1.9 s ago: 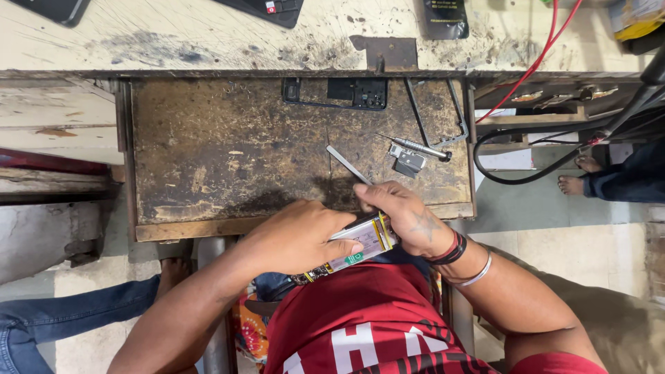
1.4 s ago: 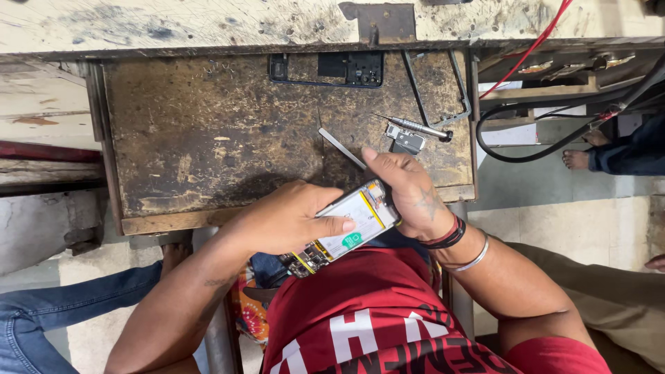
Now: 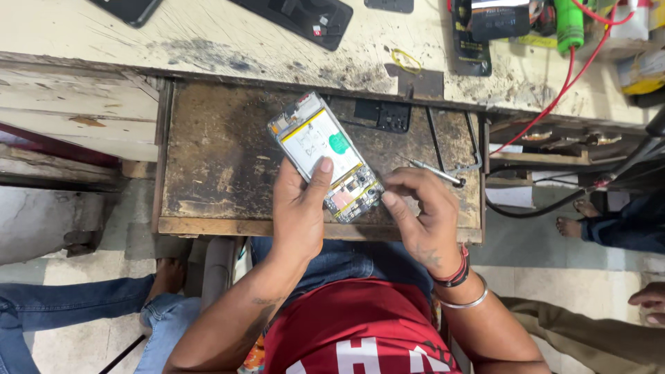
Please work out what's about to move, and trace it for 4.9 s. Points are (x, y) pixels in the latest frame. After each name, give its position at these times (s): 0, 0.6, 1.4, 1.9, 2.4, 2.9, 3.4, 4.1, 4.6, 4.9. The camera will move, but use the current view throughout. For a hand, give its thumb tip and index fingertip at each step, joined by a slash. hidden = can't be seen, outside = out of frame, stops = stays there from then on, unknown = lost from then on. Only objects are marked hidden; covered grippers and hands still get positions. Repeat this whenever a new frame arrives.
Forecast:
opened smartphone chassis with battery: (325, 158) (341, 161) (317, 153) (297, 156) (288, 161) (314, 162) (361, 194) (337, 166) (320, 164) (327, 165)
yellow rubber band: (355, 201) (352, 221) (346, 221) (342, 219) (371, 145) (404, 62) hidden hidden hidden hidden
left hand: (325, 164)/(322, 147) (351, 173)/(345, 159) (321, 164)/(307, 144) (303, 168)/(291, 152) (291, 172)/(277, 152) (317, 174)/(309, 159) (253, 179)/(330, 186) (329, 157)/(361, 167) (309, 156)/(346, 167) (318, 156)/(353, 168)
right hand: (385, 192)/(386, 178) (369, 222)/(373, 208) (354, 239)/(357, 228) (351, 228)/(353, 219) (435, 98)/(436, 94) (361, 205)/(353, 191) (395, 186)/(388, 175) outside outside outside

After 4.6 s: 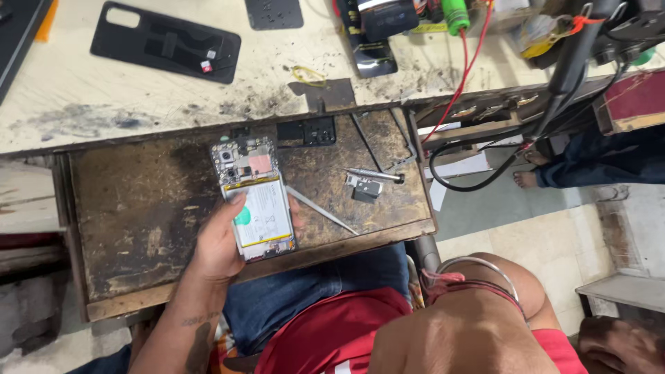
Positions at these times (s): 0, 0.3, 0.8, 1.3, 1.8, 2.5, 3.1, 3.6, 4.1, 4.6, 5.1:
opened smartphone chassis with battery: (255, 197) (262, 198) (277, 197) (280, 198) (257, 187) (240, 185) (235, 182) (227, 186) (238, 192) (265, 195) (276, 190)
left hand: (240, 193)/(284, 192) (248, 193)/(291, 193) (272, 204)/(298, 186) (281, 205)/(301, 182) (249, 190)/(280, 171) (221, 190)/(263, 165) (214, 189)/(251, 161) (191, 190)/(246, 160) (202, 204)/(260, 166) (275, 220)/(276, 175) (287, 215)/(271, 172)
right hand: outside outside (304, 192)/(303, 181) (297, 181)/(304, 175) (301, 232)/(306, 223) (291, 221)/(298, 212) (287, 218)/(295, 212) (291, 218)/(292, 210) (276, 258)/(288, 188) (300, 258)/(304, 187) (312, 250)/(313, 190)

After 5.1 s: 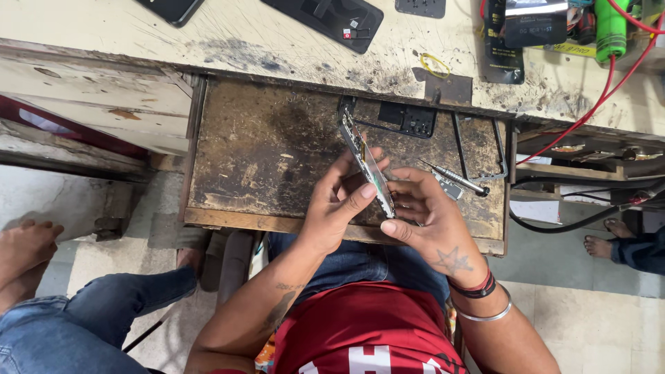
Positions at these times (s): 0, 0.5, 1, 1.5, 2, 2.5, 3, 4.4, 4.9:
opened smartphone chassis with battery: (366, 163) (375, 167) (376, 170) (379, 169) (364, 170) (363, 172) (420, 156) (428, 171) (424, 181)
green-backed display panel: hidden hidden hidden (347, 177) (336, 178) (334, 181) (320, 155) (306, 6) (316, 9)
left hand: (372, 188)/(366, 146) (377, 187)/(354, 134) (374, 191)/(356, 137) (369, 186)/(373, 160) (358, 196)/(361, 186) (351, 203)/(357, 197) (315, 151)/(317, 119) outside (318, 33)/outside
right hand: (382, 228)/(397, 175) (394, 226)/(401, 177) (393, 230)/(406, 180) (400, 225)/(411, 178) (378, 231)/(413, 179) (378, 232)/(411, 184) (430, 220)/(438, 177) (437, 227)/(445, 190) (439, 237)/(442, 198)

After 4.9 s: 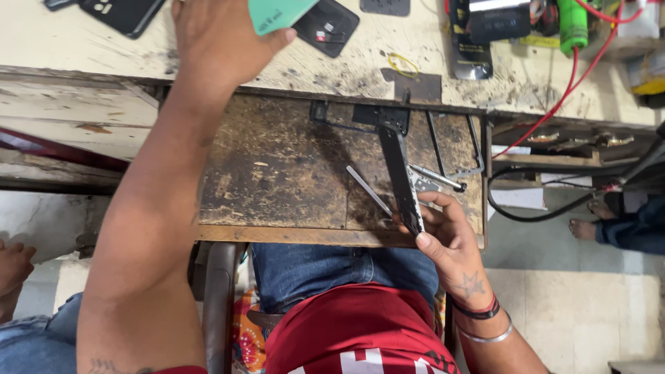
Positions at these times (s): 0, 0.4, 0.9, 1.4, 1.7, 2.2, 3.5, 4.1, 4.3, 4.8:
opened smartphone chassis with battery: (400, 182) (379, 193) (334, 234) (314, 206) (328, 206) (345, 209) (317, 167) stops
green-backed display panel: (279, 12) (263, 33) (238, 67) stops
metal tweezers: (371, 192) (371, 192) (371, 192) (373, 182) (405, 198) (476, 202) (480, 194) (426, 204) (412, 203) (403, 202)
right hand: (417, 238)/(420, 197) (419, 244)/(391, 214) (414, 212)/(378, 228) (400, 205)/(408, 193) (419, 214)/(417, 186) (459, 205)/(453, 195) (474, 186)/(455, 179) (396, 194)/(404, 190) (389, 194)/(396, 191) (387, 196)/(393, 194)

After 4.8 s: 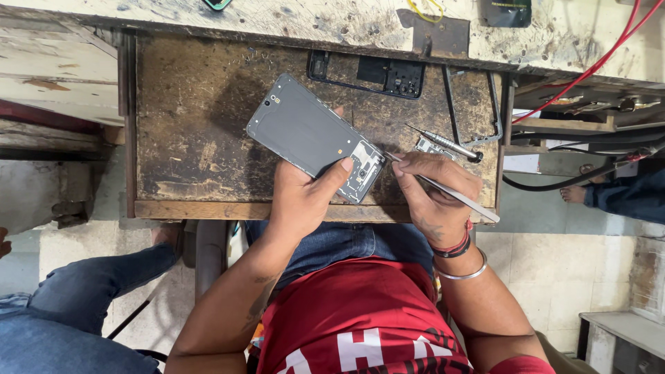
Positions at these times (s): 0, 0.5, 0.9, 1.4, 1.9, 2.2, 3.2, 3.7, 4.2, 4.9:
opened smartphone chassis with battery: (315, 139) (319, 141) (317, 140) (321, 141) (322, 141) (326, 141) (331, 143) (335, 143) (344, 146) (346, 146)
metal tweezers: (441, 187) (436, 189) (441, 192) (441, 189) (437, 189) (431, 179) (419, 160) (423, 166) (416, 134) (424, 158)
left hand: (348, 161)/(343, 133) (352, 166)/(351, 140) (351, 163)/(349, 136) (353, 166)/(353, 138) (351, 167)/(350, 136) (354, 166)/(356, 137) (359, 171)/(359, 158) (362, 171)/(362, 159) (365, 174)/(357, 171) (364, 174)/(360, 165)
right hand: (397, 167)/(404, 165) (392, 166)/(401, 166) (396, 170)/(404, 170) (392, 167)/(400, 165) (390, 168)/(399, 166) (384, 160)/(390, 157) (370, 141)/(378, 138) (377, 146)/(383, 142) (364, 116)/(370, 113) (376, 136)/(381, 133)

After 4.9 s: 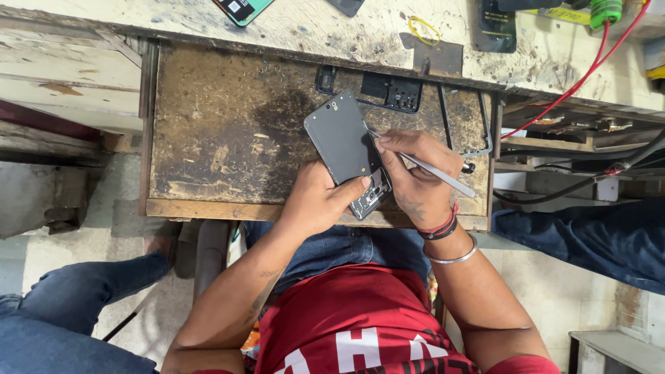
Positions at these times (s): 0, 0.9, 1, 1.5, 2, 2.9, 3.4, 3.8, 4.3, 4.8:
opened smartphone chassis with battery: (349, 154) (353, 159) (354, 159) (356, 166) (357, 165) (357, 165) (357, 165) (359, 168) stops
metal tweezers: (423, 164) (421, 128) (425, 127) (427, 139) (427, 140) (425, 142) (427, 145) (448, 128) (390, 115) (438, 106)
left hand: (366, 180)/(362, 172) (370, 186)/(366, 175) (370, 188)/(367, 177) (371, 193)/(368, 191) (370, 192)/(365, 192) (370, 193)/(365, 193) (370, 193)/(364, 192) (371, 195)/(370, 192) (371, 202)/(371, 198) (371, 201)/(376, 191)
right hand: (378, 144)/(384, 141) (374, 109)/(381, 105) (376, 108)/(384, 105) (376, 116)/(384, 115) (379, 116)/(388, 112) (379, 114)/(388, 112) (390, 117)/(396, 116) (432, 116)/(416, 106) (384, 110)/(388, 104) (401, 122)/(410, 111)

